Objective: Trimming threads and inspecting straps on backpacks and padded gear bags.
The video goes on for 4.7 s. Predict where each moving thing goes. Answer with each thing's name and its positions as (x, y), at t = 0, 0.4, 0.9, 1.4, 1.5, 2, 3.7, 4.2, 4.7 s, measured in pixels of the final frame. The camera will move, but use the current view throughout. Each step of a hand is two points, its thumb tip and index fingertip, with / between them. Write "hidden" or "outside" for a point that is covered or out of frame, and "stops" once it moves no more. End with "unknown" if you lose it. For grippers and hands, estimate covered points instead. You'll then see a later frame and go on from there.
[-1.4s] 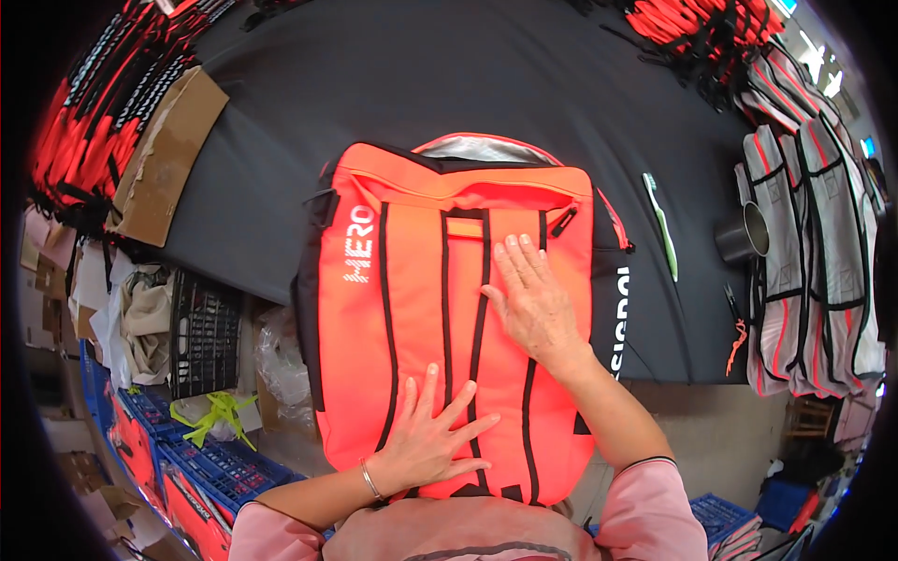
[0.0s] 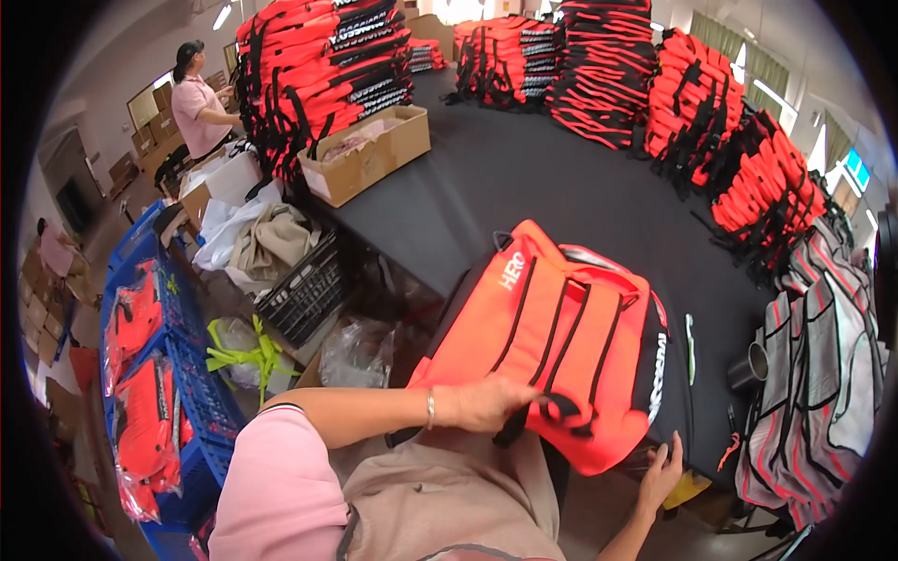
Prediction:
neon orange backpack: (544, 351) (468, 169) (457, 189) (460, 192) (458, 195) (456, 189) (465, 199) stops
grey inside-out padded bag: hidden hidden hidden hidden hidden (845, 363) (787, 243) (592, 287) (632, 200)
left hand: (516, 413)/(546, 393) (411, 153)/(420, 146) (405, 223)/(405, 214) (476, 246)/(466, 215) (474, 247)/(463, 216) (447, 241)/(444, 242) (619, 228)/(636, 259) (402, 222)/(430, 210) (371, 130)/(368, 104)
right hand: (665, 445)/(675, 431) (643, 426)/(653, 407) (638, 420)/(642, 405) (639, 408)/(640, 398) (637, 407)/(639, 397) (623, 407)/(625, 396) unknown

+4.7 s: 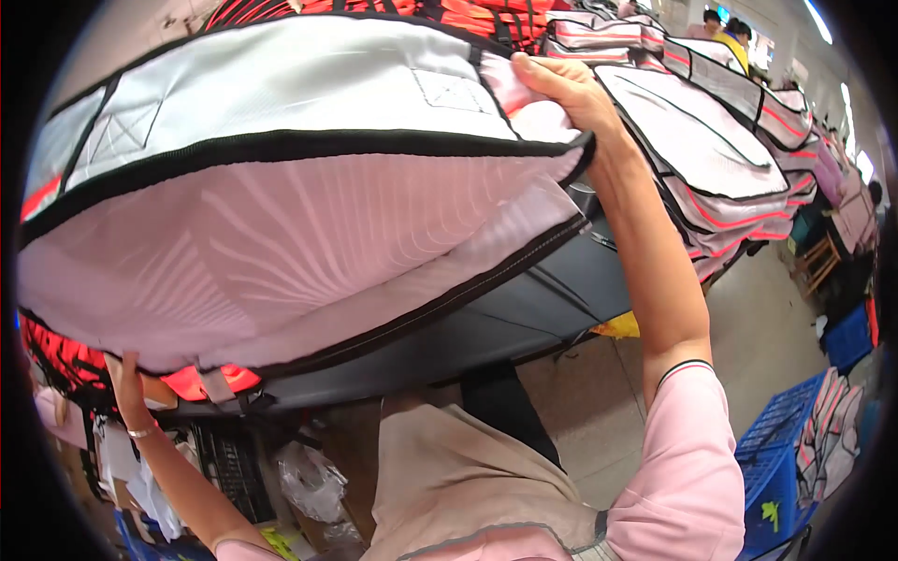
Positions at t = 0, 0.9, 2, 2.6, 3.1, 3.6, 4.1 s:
grey inside-out padded bag: (302, 203) (308, 265) (408, 282) (399, 287) (399, 302) (404, 299) (346, 245)
green and white toothbrush: hidden (535, 203) (555, 208) stops
thread snips with orange cord: (603, 241) (603, 241) (456, 409) (410, 379) (416, 376) (450, 395) (363, 278)
left hand: (131, 343)/(115, 320) (208, 367)/(230, 352) (517, 422)/(507, 416) (412, 409)/(419, 407) (375, 369)/(375, 364) (461, 402)/(446, 377) (349, 306)/(338, 291)
right hand: (517, 59)/(499, 85) (539, 210)/(551, 208) (409, 435)/(387, 416) (430, 374)/(422, 352) (425, 371)/(428, 365) (474, 382)/(441, 363) (352, 296)/(347, 270)

